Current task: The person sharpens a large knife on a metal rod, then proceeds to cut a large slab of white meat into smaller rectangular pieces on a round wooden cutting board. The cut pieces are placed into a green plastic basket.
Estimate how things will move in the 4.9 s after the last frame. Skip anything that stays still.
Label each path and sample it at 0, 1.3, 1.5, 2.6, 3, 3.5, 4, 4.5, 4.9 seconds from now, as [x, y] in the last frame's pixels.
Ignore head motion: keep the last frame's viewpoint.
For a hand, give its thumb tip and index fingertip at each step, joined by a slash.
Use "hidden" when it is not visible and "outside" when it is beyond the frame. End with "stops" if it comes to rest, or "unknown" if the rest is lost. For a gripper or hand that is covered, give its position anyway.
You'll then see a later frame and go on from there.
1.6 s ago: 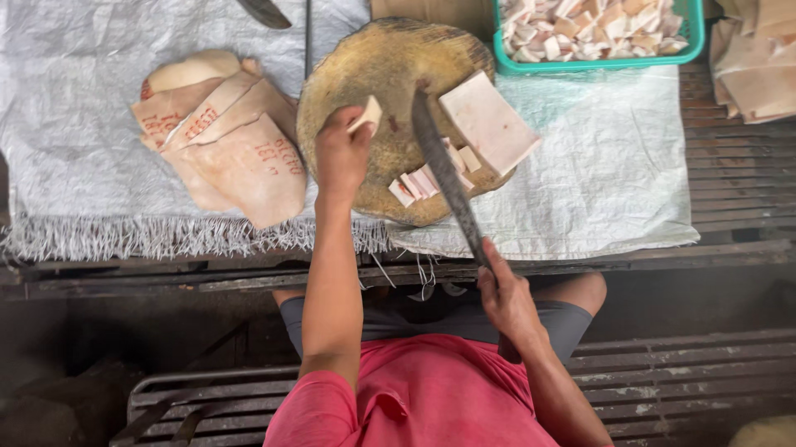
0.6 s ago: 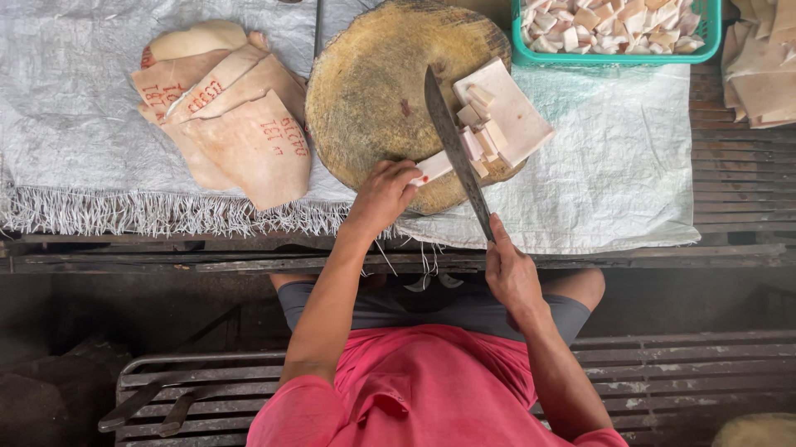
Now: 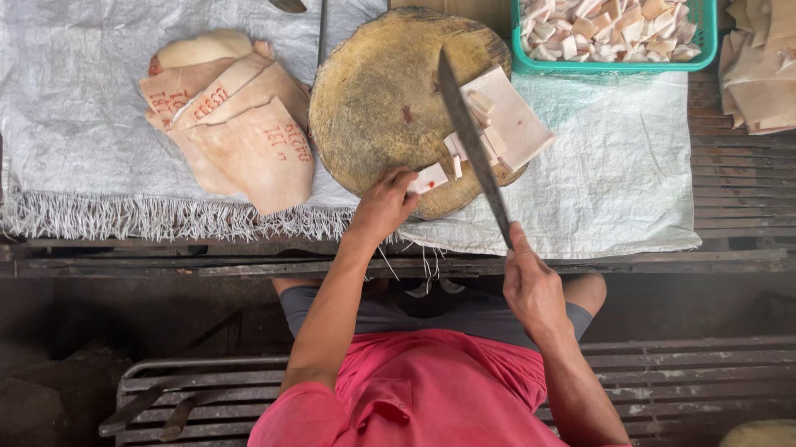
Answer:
large machete knife: [478, 155] [515, 169] [529, 171] [455, 182] [532, 162] [463, 162] [462, 157] [462, 158] [457, 172]
rectangular pork skin slab: [509, 118] [502, 111] [507, 108] [433, 100] [460, 153] [422, 174] [428, 169] [420, 177] [410, 179]
left hand: [417, 193]/[412, 173] [462, 103]/[461, 86] [487, 95]/[480, 57] [421, 93]/[416, 84] [441, 150]/[441, 140] [403, 176]/[392, 166] [404, 178]/[389, 167] [406, 173]/[397, 163] [397, 174]/[391, 163]
right hand: [512, 257]/[519, 222] [519, 249]/[535, 218] [528, 250]/[544, 219] [489, 256]/[492, 225] [533, 240]/[548, 209] [497, 253]/[504, 220] [499, 253]/[501, 219] [501, 247]/[502, 213] [495, 257]/[494, 222]

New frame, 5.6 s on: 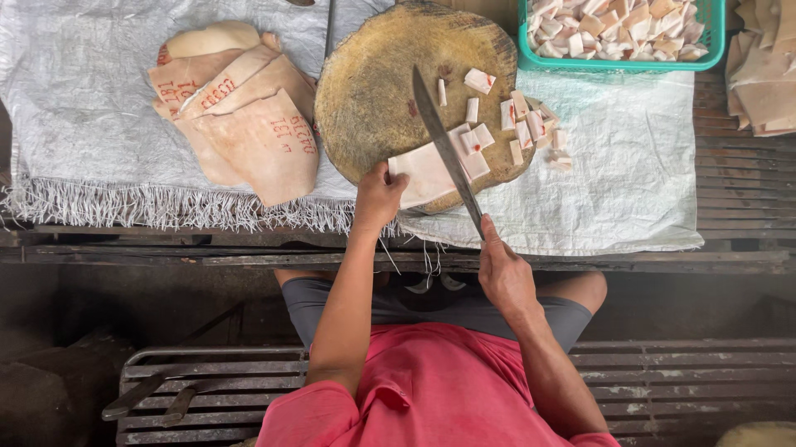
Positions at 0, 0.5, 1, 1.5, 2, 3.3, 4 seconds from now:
large machete knife: [451, 161] [448, 180] [469, 139] [437, 173] [460, 146] [530, 157] [537, 128]
rectangular pork skin slab: [424, 173] [422, 185] [429, 164] [423, 183] [442, 173] [437, 180] [437, 180]
left hand: [406, 175]/[397, 174] [409, 176]/[402, 176] [419, 180]/[399, 166] [403, 180]/[420, 157] [429, 189]/[429, 159] [453, 159]/[500, 141] [464, 177]/[509, 131]
right hand: [485, 247]/[489, 213] [488, 254]/[487, 220] [501, 248]/[509, 214] [479, 251]/[480, 220] [490, 234]/[491, 202] [522, 237]/[542, 206] [519, 201]/[544, 171]

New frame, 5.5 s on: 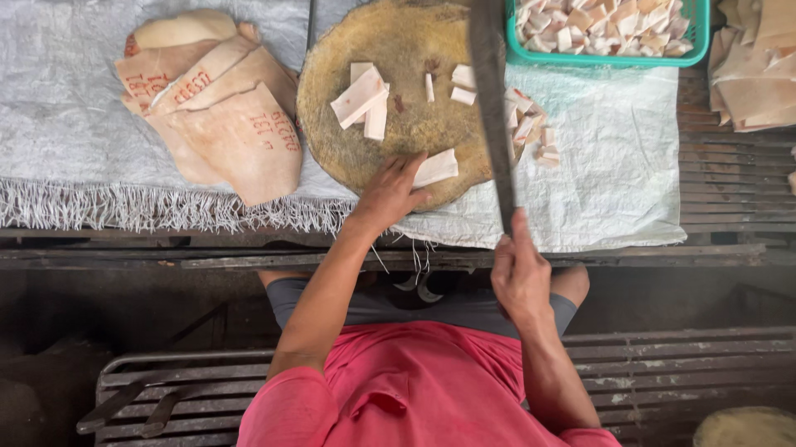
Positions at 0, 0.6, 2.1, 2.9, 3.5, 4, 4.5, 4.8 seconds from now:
large machete knife: [496, 130] [514, 139] [547, 136] [494, 140] [511, 136] [510, 139] [497, 153] [447, 176]
pale pork skin strip: [357, 97] [357, 97] [371, 99] [438, 169] [437, 172] [441, 172] [437, 175] [434, 175]
left hand: [425, 195]/[419, 153] [425, 186]/[419, 165] [373, 131]/[355, 100] [429, 194]/[426, 166] [426, 193]/[422, 171] [434, 192]/[428, 171] [437, 195]/[425, 172] [432, 194]/[420, 168]
right hand: [506, 246]/[521, 214] [513, 259]/[531, 230] [539, 223]/[557, 191] [512, 252]/[526, 220] [518, 261]/[536, 232] [518, 265]/[536, 235] [511, 271]/[526, 240] [484, 266]/[486, 232]

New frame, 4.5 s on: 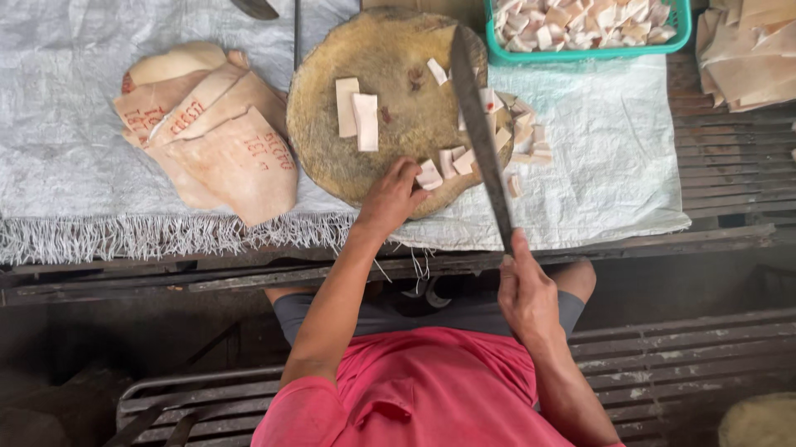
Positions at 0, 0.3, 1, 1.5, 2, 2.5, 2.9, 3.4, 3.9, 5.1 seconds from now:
large machete knife: [484, 149] [438, 176] [469, 159] [492, 157] [498, 136] [481, 138] [478, 145] [451, 171] [507, 150] [450, 166]
pale pork skin strip: [366, 122] [366, 122] [363, 115] [417, 136] [432, 171] [429, 174] [424, 174] [429, 175] hidden hidden
beige pork skin strip: [346, 107] [346, 107] [346, 107] [346, 107] [346, 107] [346, 107] [346, 107] [346, 107] [376, 100] [432, 169]
left hand: [430, 195]/[416, 173] [425, 195]/[411, 170] [376, 141]/[356, 117] [405, 161]/[402, 133] [415, 192]/[412, 163] [418, 191]/[413, 163] [421, 188]/[411, 161] [376, 154]/[360, 131] [383, 121]/[369, 102] [421, 190]/[414, 167]
right hand: [507, 265]/[519, 233] [482, 262]/[482, 228] [500, 243]/[503, 210] [506, 243]/[518, 211] [506, 253]/[519, 222] [499, 256]/[509, 226] [503, 262]/[516, 231] [487, 270]/[491, 235] [516, 238]/[528, 206] [490, 255]/[492, 223]

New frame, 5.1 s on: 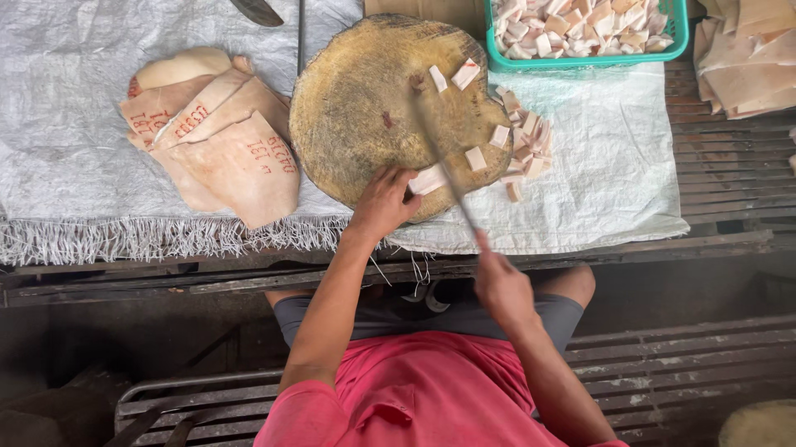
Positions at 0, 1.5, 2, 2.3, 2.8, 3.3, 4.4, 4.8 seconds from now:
large machete knife: [448, 174] [457, 143] [319, 126] [295, 123] [379, 128] [452, 160] [425, 174] [445, 204]
large pork skin slab with red stamp: [244, 169] [244, 169] [244, 169] [243, 125] [255, 119] [377, 154] [387, 160] [345, 147]
left hand: [419, 198]/[412, 175] [423, 167]/[421, 142] [287, 148]/[269, 132] [290, 155]/[262, 156] [342, 164]/[337, 134] [421, 204]/[420, 187] [396, 190]/[377, 179] [386, 159]/[377, 153]
right hand: [487, 263]/[489, 231] [487, 238]/[492, 202] [364, 195]/[360, 161] [341, 192]/[336, 160] [413, 216]/[413, 177] [486, 252]/[491, 220] [476, 257]/[471, 223] [494, 284]/[491, 251]

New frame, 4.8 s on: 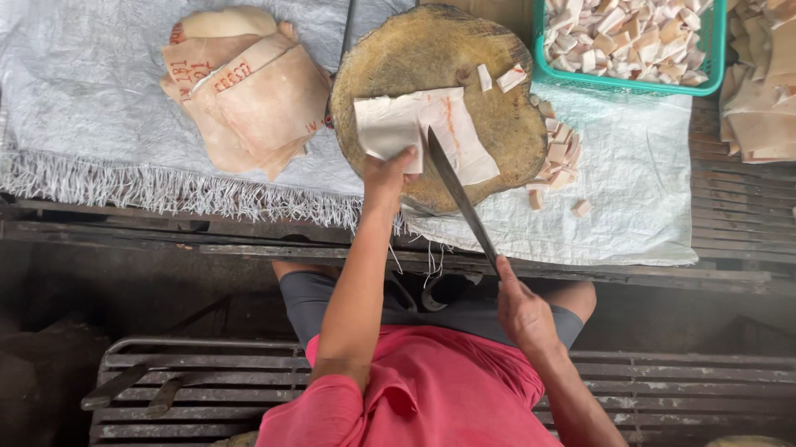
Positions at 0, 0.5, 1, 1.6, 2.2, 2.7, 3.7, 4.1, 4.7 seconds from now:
large machete knife: [464, 205] [437, 156] [432, 175] [494, 172] [450, 167] [547, 139] [439, 173] [507, 165] [518, 169]
large pork skin slab with red stamp: [392, 132] [395, 184] [394, 191] [439, 164] [438, 170] [443, 169] [440, 175] [464, 186] [489, 166]
pork skin piece with orange streak: [460, 134] [460, 134] [460, 134] [517, 143] stops
left hand: [414, 152]/[404, 145] [421, 206]/[414, 199] [412, 213]/[400, 198] [412, 192]/[410, 178] [404, 198]/[406, 186] [418, 191]/[414, 174] [407, 194]/[394, 167] [426, 189]/[458, 152] [444, 183]/[476, 153]
right hand: [502, 288]/[503, 256] [475, 246]/[480, 215] [472, 264]/[472, 227] [506, 249]/[519, 216] [489, 255]/[499, 222] [529, 258]/[560, 233] [470, 262]/[476, 226] [509, 250]/[526, 215] [512, 240]/[531, 211]

